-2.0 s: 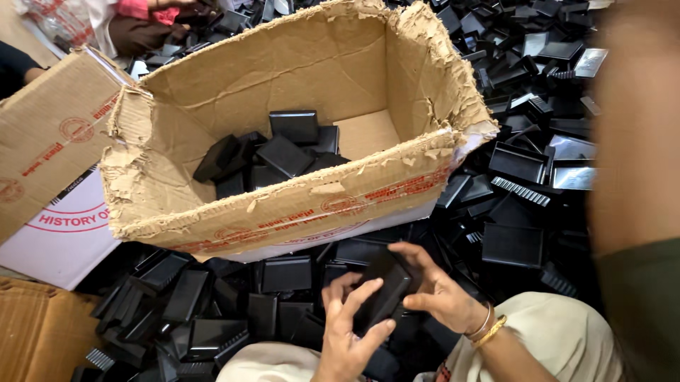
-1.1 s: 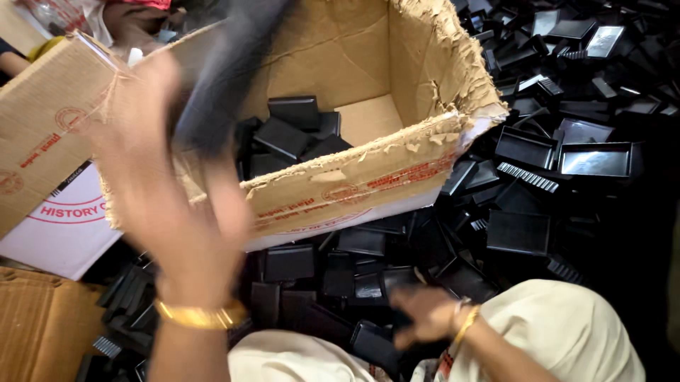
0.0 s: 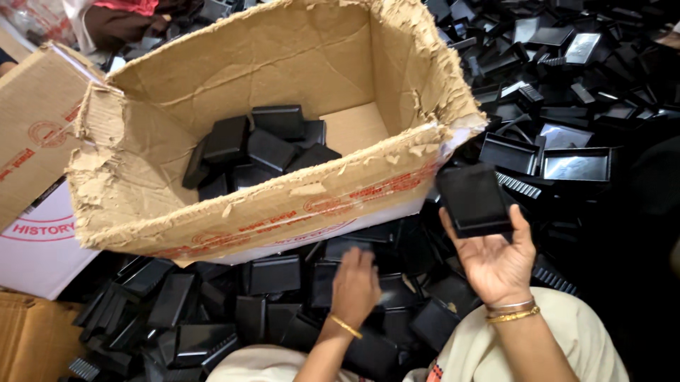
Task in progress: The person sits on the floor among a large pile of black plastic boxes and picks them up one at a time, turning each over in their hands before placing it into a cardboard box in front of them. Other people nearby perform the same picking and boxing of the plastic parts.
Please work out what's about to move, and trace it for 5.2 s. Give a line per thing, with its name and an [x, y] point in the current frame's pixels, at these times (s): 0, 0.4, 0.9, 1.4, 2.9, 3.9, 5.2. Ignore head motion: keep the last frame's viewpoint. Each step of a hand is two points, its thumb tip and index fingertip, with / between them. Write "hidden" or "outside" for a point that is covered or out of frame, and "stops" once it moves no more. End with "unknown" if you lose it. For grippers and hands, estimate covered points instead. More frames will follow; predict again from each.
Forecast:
black plastic case: [473, 198] [468, 217] [401, 261] hidden [352, 319] [363, 310] [268, 175]
left hand: [375, 271]/[369, 254] [355, 267]/[357, 254] [360, 296]/[362, 257] [334, 302]/[314, 276] [351, 356]/[338, 312] [344, 347]/[326, 306] [335, 305]/[335, 287]
right hand: [513, 208]/[481, 187] [477, 232]/[463, 203] [430, 260]/[434, 229] [410, 340]/[387, 297] [373, 350]/[360, 268] [387, 303]/[384, 247] [403, 323]/[395, 282]

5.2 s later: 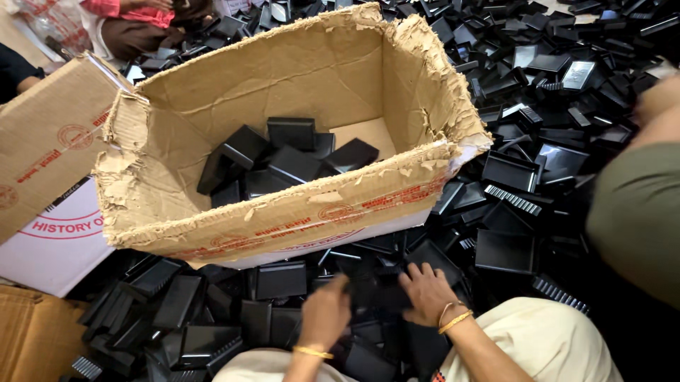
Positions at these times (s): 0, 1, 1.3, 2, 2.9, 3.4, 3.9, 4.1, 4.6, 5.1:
black plastic case: hidden [306, 283] [380, 287] [371, 289] [363, 277] [236, 111] [276, 137] stops
black plastic case: hidden hidden hidden hidden hidden hidden [314, 266] [335, 268] [353, 280] [352, 282]
left hand: [345, 296]/[345, 279] [289, 296]/[293, 272] [378, 311]/[362, 291] [383, 325]/[360, 288] [344, 300]/[332, 266] [301, 236]/[299, 223] [339, 295]/[327, 278] [329, 280]/[328, 266] [358, 306]/[341, 262] [365, 308]/[345, 269]
right hand: [409, 315]/[402, 277] [383, 286]/[373, 254] [394, 272]/[398, 239] [379, 285]/[368, 257] [376, 276]/[374, 259] [373, 311]/[374, 285] [390, 269]/[401, 232] [382, 276]/[385, 231] [375, 288]/[365, 239] [376, 298]/[367, 235]

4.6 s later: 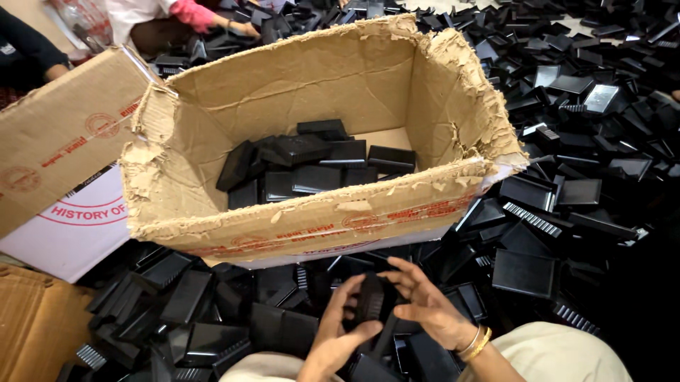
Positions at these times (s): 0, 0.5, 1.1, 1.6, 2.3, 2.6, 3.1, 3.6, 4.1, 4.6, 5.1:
black plastic case: [370, 300] [370, 303] [387, 295] [290, 231] [276, 138] stops
black plastic case: hidden hidden hidden hidden [421, 280] [433, 271] [349, 314] [367, 317] [374, 326] [370, 306] [236, 128]
left hand: [376, 330]/[360, 281] [385, 334]/[366, 290] [391, 336]/[369, 288] [270, 264]/[277, 223] [354, 317]/[356, 289] [363, 324]/[361, 302] [364, 335]/[337, 284] [394, 358]/[353, 276] [395, 368]/[359, 276] [367, 331]/[355, 295] [315, 229]/[310, 204]
right hand: [397, 313]/[388, 260] [398, 324]/[390, 256] [409, 279]/[406, 248] [366, 329]/[363, 296] [414, 294]/[425, 267] [430, 288]/[440, 248] [393, 348]/[380, 274] [388, 352]/[378, 273] [378, 350]/[370, 284] [389, 299]/[384, 287] [386, 355]/[369, 330]

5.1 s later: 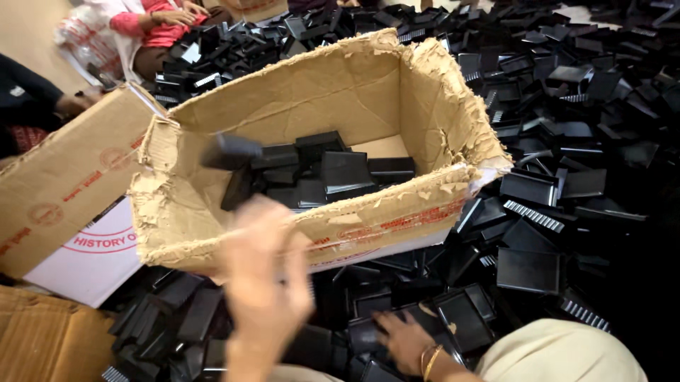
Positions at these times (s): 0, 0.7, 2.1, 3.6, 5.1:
black plastic case: [232, 152] [238, 184] stops
black plastic case: hidden [425, 274] [464, 256] [544, 239] [414, 288]
left hand: [298, 243]/[288, 221] [356, 310]/[351, 309] [423, 375]/[430, 336] [480, 275]/[467, 243] [397, 302]/[387, 274]
right hand: [395, 362]/[377, 337] [436, 298]/[440, 248] [447, 276]/[469, 236] [550, 230]/[583, 205] [425, 298]/[424, 265]

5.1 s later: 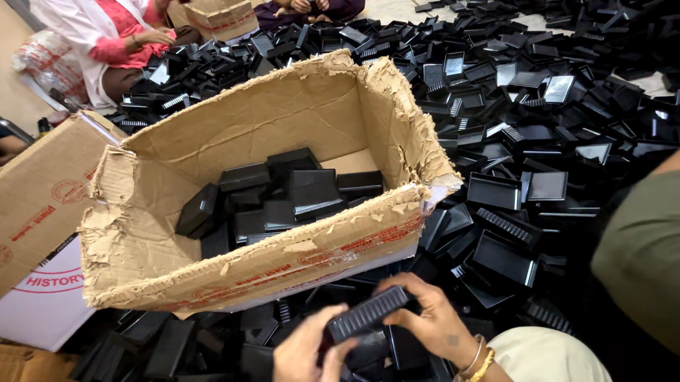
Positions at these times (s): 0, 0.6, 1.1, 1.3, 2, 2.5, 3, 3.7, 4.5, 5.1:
torn open cardboard box: [274, 189] [291, 164] [342, 106] [344, 114] stops
black plastic case: [369, 313] [313, 160] [374, 118] [374, 118] [374, 118] [374, 118] [374, 118] [374, 118] hidden hidden
black plastic case: hidden hidden hidden hidden [345, 283] [369, 315] [370, 303] [312, 121] stops
black plastic case: hidden hidden hidden hidden hidden hidden hidden hidden [436, 266] [388, 295]
left hand: [351, 331]/[339, 302] [337, 207]/[326, 182] [349, 171]/[340, 145] [369, 243]/[349, 219] [324, 299]/[314, 270] [373, 346]/[357, 316] [361, 328]/[352, 300] [351, 255]/[347, 239] [398, 322]/[390, 291] [386, 346]/[376, 288]
right hand: [385, 320]/[384, 286] [363, 320]/[364, 273] [377, 308]/[374, 290] [389, 307]/[385, 282] [395, 311]/[398, 275] [387, 314]/[376, 266] [387, 308]/[377, 282] [380, 302]/[396, 276] [432, 261]/[459, 227] [408, 302]/[403, 245]

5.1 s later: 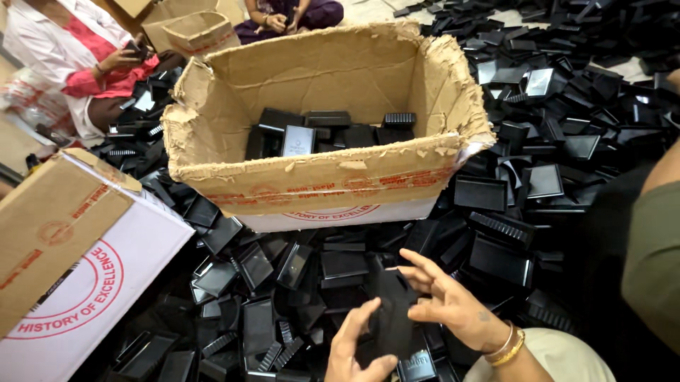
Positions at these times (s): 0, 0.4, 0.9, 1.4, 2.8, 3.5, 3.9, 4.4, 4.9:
black plastic case: [391, 308] [385, 325] [380, 302] [275, 93] [274, 117] [274, 117] [274, 117] [274, 117] hidden
black plastic case: hidden hidden hidden hidden [371, 320] [359, 327] [361, 322] [345, 273] [309, 122]
left hand: [392, 364]/[377, 302] [389, 364]/[369, 323] [377, 342]/[357, 311] [256, 154]/[231, 118] [378, 362]/[359, 311] [374, 364]/[349, 319] [375, 358]/[355, 312] [320, 299]/[313, 271] [283, 253]/[283, 247]
right hand: [411, 315]/[401, 256] [417, 350]/[394, 265] [398, 292]/[380, 268] [376, 312]/[376, 270] [369, 334]/[363, 283] [364, 357]/[348, 292] [360, 333]/[352, 282] [371, 292]/[374, 265] [375, 323]/[384, 288]

